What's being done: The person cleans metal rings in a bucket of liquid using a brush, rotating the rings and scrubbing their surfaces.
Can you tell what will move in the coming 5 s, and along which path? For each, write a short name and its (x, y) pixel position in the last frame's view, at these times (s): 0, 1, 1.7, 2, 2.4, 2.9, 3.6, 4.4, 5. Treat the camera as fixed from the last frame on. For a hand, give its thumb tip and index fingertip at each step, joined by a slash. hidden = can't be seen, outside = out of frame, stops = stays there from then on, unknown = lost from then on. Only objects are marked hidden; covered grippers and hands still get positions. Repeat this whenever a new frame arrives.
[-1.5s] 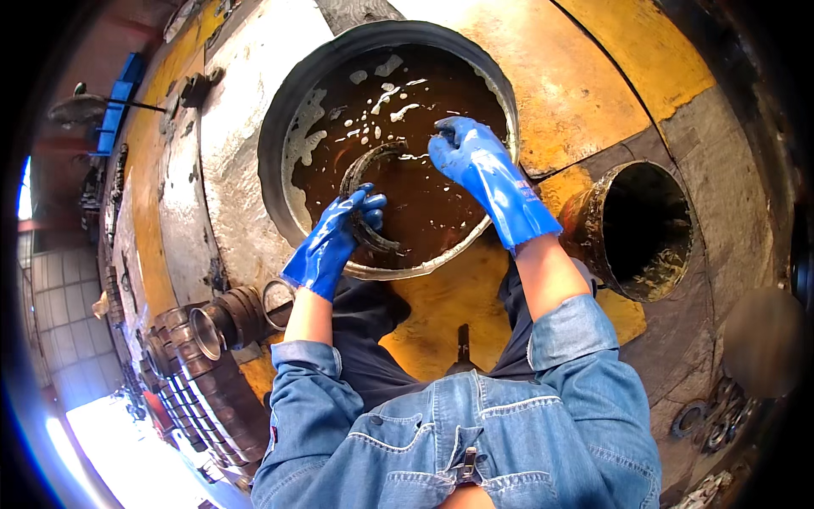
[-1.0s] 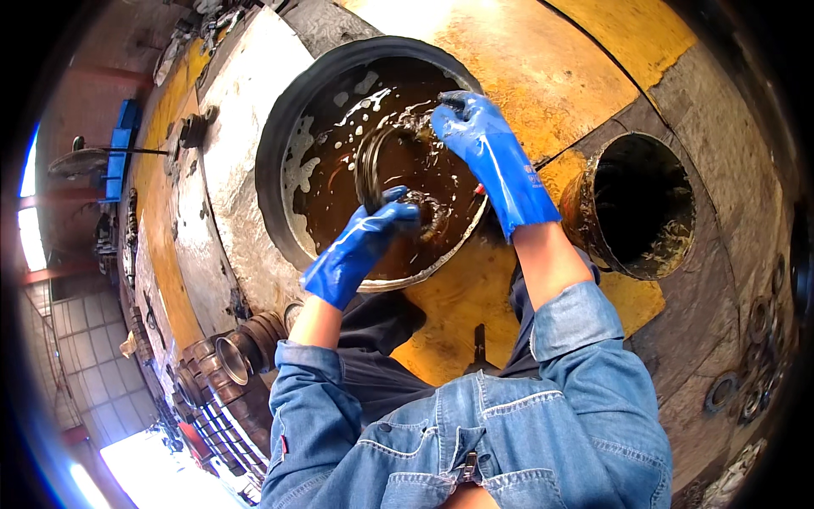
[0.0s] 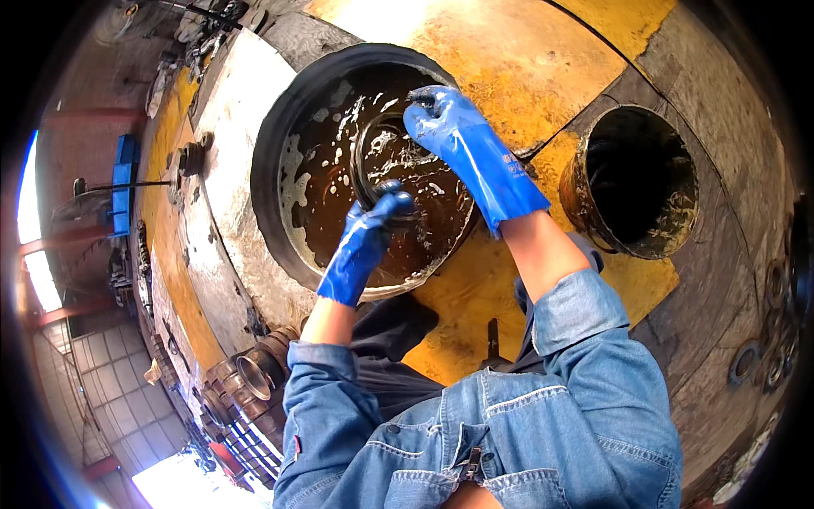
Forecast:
bunch of thin metal rings: (387, 168) (375, 160) (372, 185) (368, 156) (380, 201) (373, 212) (329, 161) (322, 169) (322, 169)
left hand: (391, 193)/(396, 184) (368, 160)/(376, 159) (364, 198)/(385, 198) (371, 164)/(381, 160) (344, 168)/(365, 172) (347, 192)/(362, 195) (295, 187)/(302, 188) (324, 210)/(322, 214) (386, 257)/(384, 248)
right hand: (412, 110)/(418, 99) (401, 113)/(410, 101) (395, 117)/(403, 105) (399, 115)/(406, 101) (392, 121)/(399, 110) (401, 115)/(406, 107) (397, 140)/(404, 124) (350, 175)/(352, 174) (614, 160)/(614, 157)

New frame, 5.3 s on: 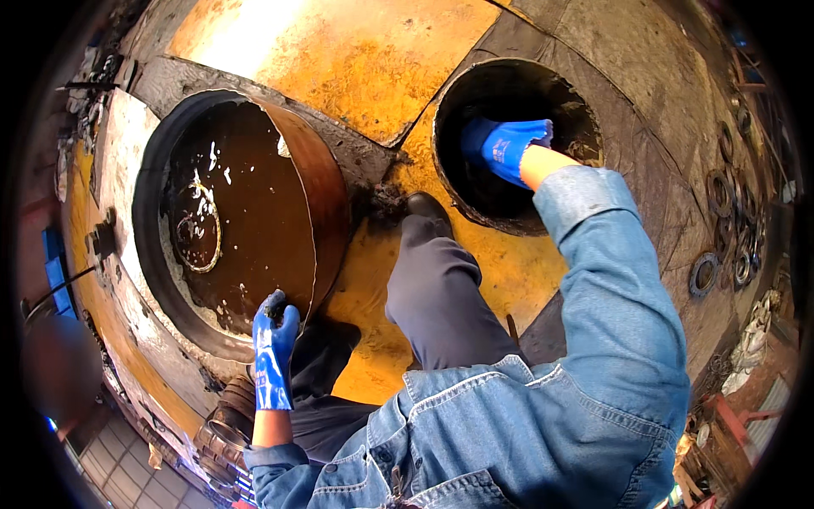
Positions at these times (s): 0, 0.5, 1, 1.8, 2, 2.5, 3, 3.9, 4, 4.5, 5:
bunch of thin metal rings: hidden hidden (519, 67) (223, 286) (223, 301) (236, 292) (269, 271) (265, 279) (266, 277) (271, 278) (276, 280)
brush with red-tipped black handle: (330, 239) (330, 239) (330, 239) (330, 239) (330, 239) (279, 242) (219, 245) (253, 197) (265, 189) (213, 279) (212, 296)
left hand: (289, 308)/(281, 295) (289, 305)/(283, 294) (282, 294)/(272, 275) (189, 307)/(193, 292) (188, 308)/(198, 287) (197, 294)/(212, 274) (234, 281)/(244, 265) (245, 287)/(242, 273) (241, 287)/(242, 271) (243, 283)/(249, 269) (256, 286)/(250, 269)
right hand: (472, 154)/(470, 148) (495, 153)/(495, 150) (565, 50)/(560, 44) (233, 264)/(250, 261) (282, 254)/(297, 225) (333, 238)/(329, 220) (223, 216)/(233, 194) (255, 205)/(273, 196) (263, 197)/(280, 186) (213, 280)/(220, 272) (211, 292)/(220, 277)

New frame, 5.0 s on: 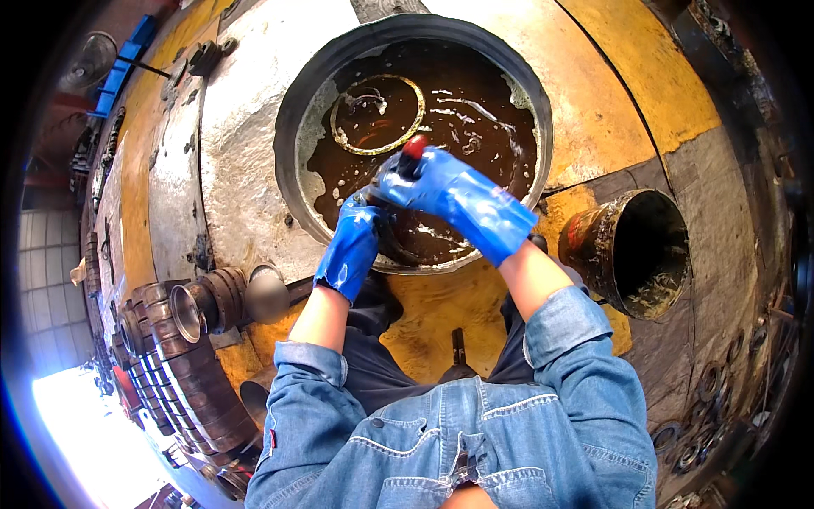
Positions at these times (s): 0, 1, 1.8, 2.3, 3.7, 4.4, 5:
bunch of thin metal rings: (413, 214) (416, 212) (418, 207) (419, 204) (420, 205) (427, 205) (432, 205)
brush with red-tipped black handle: (397, 173) (415, 159) (415, 176) (430, 247) (435, 241) (424, 180) (470, 191)
left hand: (392, 204)/(394, 186) (401, 209)/(403, 171) (374, 165)/(404, 171) (391, 196)/(406, 193) (393, 193)/(407, 189) (382, 165)/(408, 166) (395, 181)/(413, 180)
right hand: (391, 169)/(395, 167) (396, 162)/(403, 166) (403, 172)/(402, 173) (425, 255)/(424, 247) (437, 248)/(447, 245) (404, 173)/(410, 180) (468, 195)/(481, 190)

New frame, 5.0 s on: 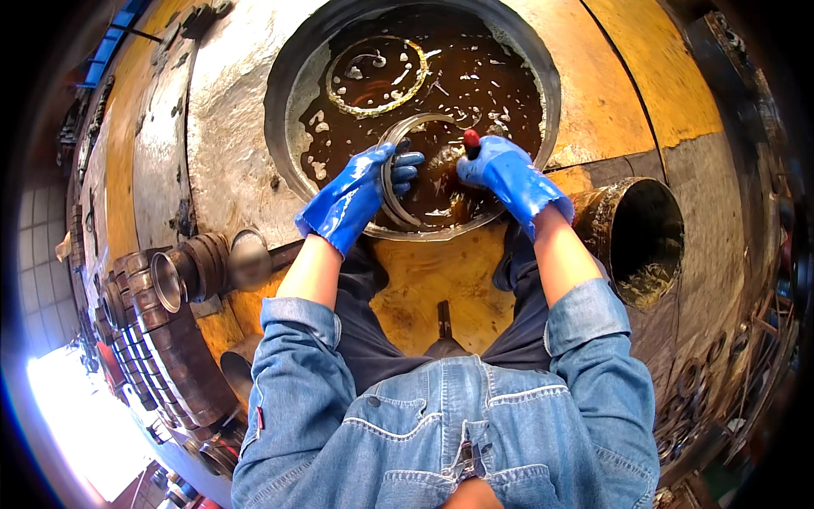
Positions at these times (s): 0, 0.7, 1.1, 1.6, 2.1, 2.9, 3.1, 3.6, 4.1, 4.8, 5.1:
bunch of thin metal rings: (426, 172) (408, 172) (407, 174) (421, 149) (403, 171) (405, 173) (407, 171) (406, 177) (413, 169) (397, 164) (395, 162)
brush with red-tipped black handle: (468, 160) (459, 106) (464, 107) (501, 112) (420, 112) (400, 124) (458, 110) (391, 137) (427, 106) (401, 129) (430, 102)
left hand: (390, 145)/(407, 145) (387, 157)/(390, 139) (384, 155)/(391, 143) (400, 146)/(415, 146) (377, 166)/(386, 158) (386, 166)/(387, 146) (386, 169)/(388, 147) (391, 160)/(388, 135) (399, 167)/(395, 133) (380, 153)/(383, 148) (379, 159)/(378, 147)
right hand: (465, 164)/(478, 161) (427, 108)/(430, 118) (455, 102)/(457, 115) (491, 110)/(505, 120) (402, 115)/(413, 129) (388, 129)/(395, 131) (454, 106)/(456, 116) (382, 141)/(387, 139) (407, 107)/(417, 115) (385, 135)/(379, 133) (388, 111)/(397, 122)

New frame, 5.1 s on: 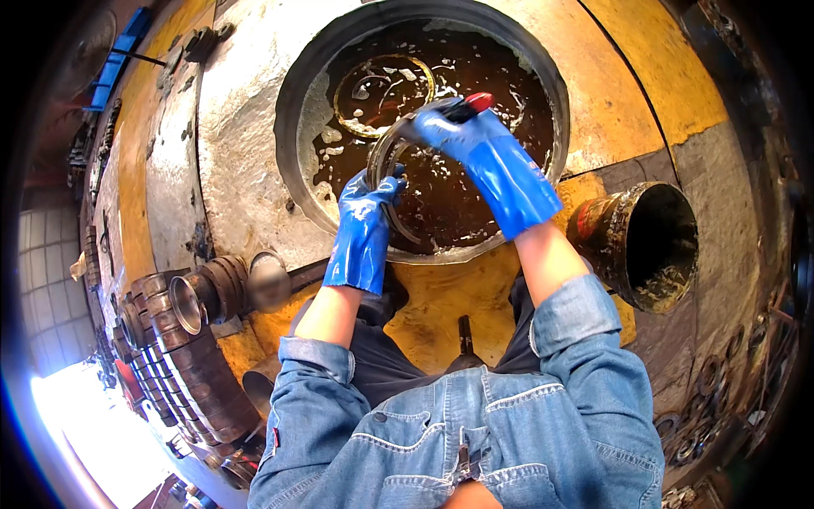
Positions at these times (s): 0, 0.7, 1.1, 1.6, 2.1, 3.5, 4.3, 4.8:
bunch of thin metal rings: (412, 181) (431, 184) (434, 184) (422, 191) (420, 191) (439, 185) (417, 198) (419, 194)
brush with red-tipped black handle: (444, 120) (486, 128) (508, 118) (454, 120) (469, 123) (486, 124) (405, 146) (416, 135)
left hand: (395, 179)/(395, 167) (418, 159)/(437, 161) (397, 158)/(423, 163) (399, 180)/(404, 172) (400, 183)/(401, 171) (425, 171)/(437, 170) (393, 181)/(399, 174) (402, 180)/(405, 170)
right hand: (402, 131)/(412, 141) (474, 132)/(492, 134) (494, 120)/(500, 125) (437, 118)/(446, 125) (456, 124)/(463, 134) (481, 130)/(495, 130) (395, 155)/(407, 157) (404, 138)/(410, 145)

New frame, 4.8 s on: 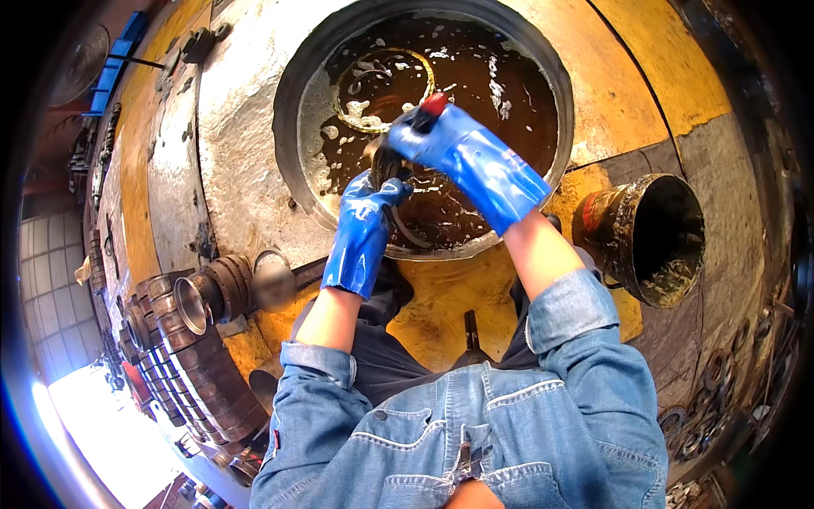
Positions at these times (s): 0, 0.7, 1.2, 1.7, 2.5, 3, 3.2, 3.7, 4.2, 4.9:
bunch of thin metal rings: (417, 191) (418, 194) (418, 194) (431, 185) (406, 193) (408, 190) (408, 188) (431, 130) (407, 193) (411, 188)
brush with red-tipped black handle: (412, 132) (402, 147) (400, 150) (485, 118) (390, 144) (392, 141) (446, 110) (508, 108) (406, 131) (449, 111)
left hand: (399, 178)/(402, 167) (395, 176)/(397, 162) (400, 178)/(402, 165) (421, 165)/(435, 167) (377, 172)/(386, 166) (384, 169)/(392, 163) (378, 177)/(384, 172) (428, 163)/(438, 153) (379, 173)/(390, 171) (383, 178)/(391, 170)
right hand: (399, 136)/(406, 142) (388, 159)/(386, 154) (392, 156)/(392, 150) (475, 122)/(489, 127) (379, 149)/(391, 154) (384, 145)/(396, 152) (434, 111)/(444, 120) (495, 107)/(509, 114) (382, 149)/(388, 150) (440, 110)/(441, 119)

